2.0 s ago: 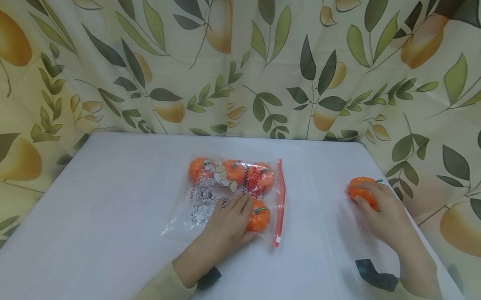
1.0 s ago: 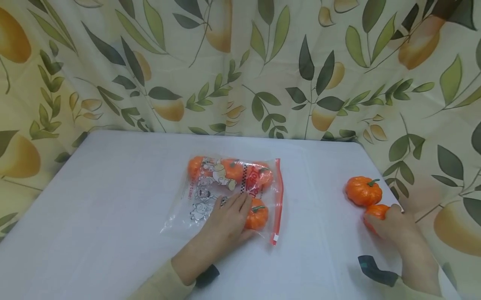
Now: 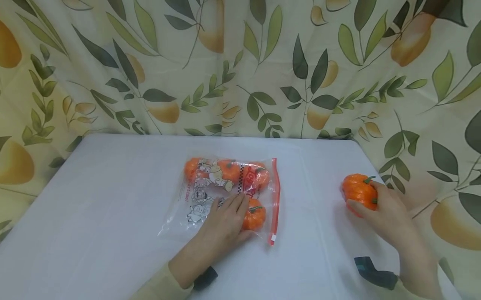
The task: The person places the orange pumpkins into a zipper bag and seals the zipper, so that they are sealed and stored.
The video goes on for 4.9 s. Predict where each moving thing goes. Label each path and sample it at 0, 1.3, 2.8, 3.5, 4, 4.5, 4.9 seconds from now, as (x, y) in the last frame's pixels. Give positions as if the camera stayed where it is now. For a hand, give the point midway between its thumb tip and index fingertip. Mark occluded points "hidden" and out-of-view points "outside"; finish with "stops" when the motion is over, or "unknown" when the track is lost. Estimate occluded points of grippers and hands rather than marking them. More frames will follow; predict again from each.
small orange pumpkin: (363, 197) (294, 210) (261, 215) (247, 214) (250, 211) stops
small orange pumpkin: (251, 214) (251, 214) (225, 210) (210, 212) (210, 217) stops
right hand: (369, 192) (295, 205) (282, 212) (278, 219) (282, 219) (295, 207) (325, 188)

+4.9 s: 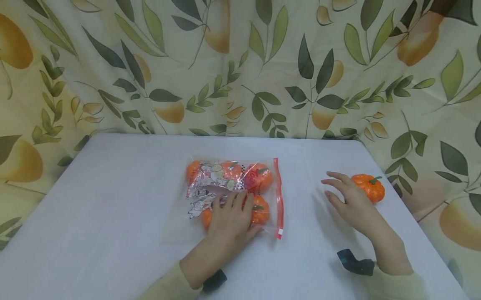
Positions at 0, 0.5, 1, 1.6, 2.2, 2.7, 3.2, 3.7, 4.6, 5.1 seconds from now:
small orange pumpkin: (366, 188) (364, 188) (363, 187) (359, 189) (354, 190) (347, 189) (336, 188) (321, 191) (297, 200) (286, 206)
right hand: (330, 189) (363, 180) (367, 183) (362, 184) (360, 184) (352, 183) (341, 183) (326, 186) (300, 197) (293, 199)

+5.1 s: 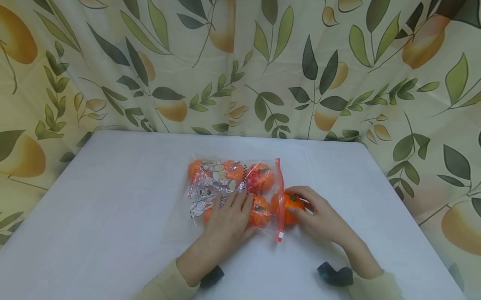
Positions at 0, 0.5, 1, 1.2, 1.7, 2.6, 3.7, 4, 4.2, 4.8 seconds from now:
small orange pumpkin: (256, 211) (256, 211) (243, 212) hidden hidden (223, 212) (228, 212) stops
small orange pumpkin: (288, 207) (286, 207) (273, 210) (269, 210) (267, 211) stops
small orange pumpkin: (216, 216) (216, 216) (206, 215) (199, 212) (193, 210) stops
left hand: (264, 212) (266, 212) (268, 212) (268, 212) (268, 214) (276, 217) (285, 231) (285, 239) (285, 243) (288, 235)
right hand: (295, 200) (299, 202) (291, 203) (287, 204) (288, 207) (291, 203) (286, 165) stops

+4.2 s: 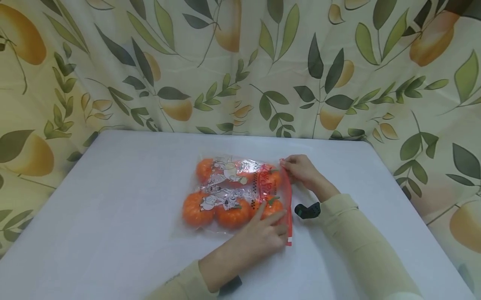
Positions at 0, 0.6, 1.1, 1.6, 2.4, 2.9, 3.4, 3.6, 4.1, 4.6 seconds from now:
left hand: (290, 243) (294, 234) (290, 237) (290, 245) (293, 231) (291, 227) (294, 235) (296, 241) (296, 244) (296, 237)
right hand: (289, 164) (291, 165) (291, 170) (290, 168) (296, 192) (297, 219) (299, 221) (299, 224) (301, 221) (301, 217)

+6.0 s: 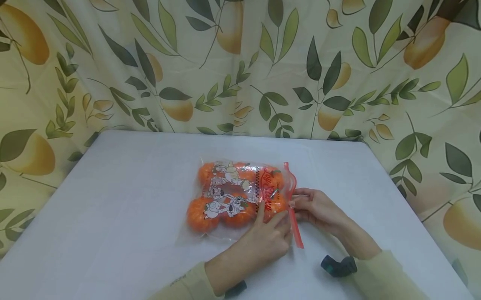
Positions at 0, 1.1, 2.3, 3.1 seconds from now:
left hand: (296, 237) (300, 250) stops
right hand: (298, 196) (297, 180) (296, 168) (298, 163)

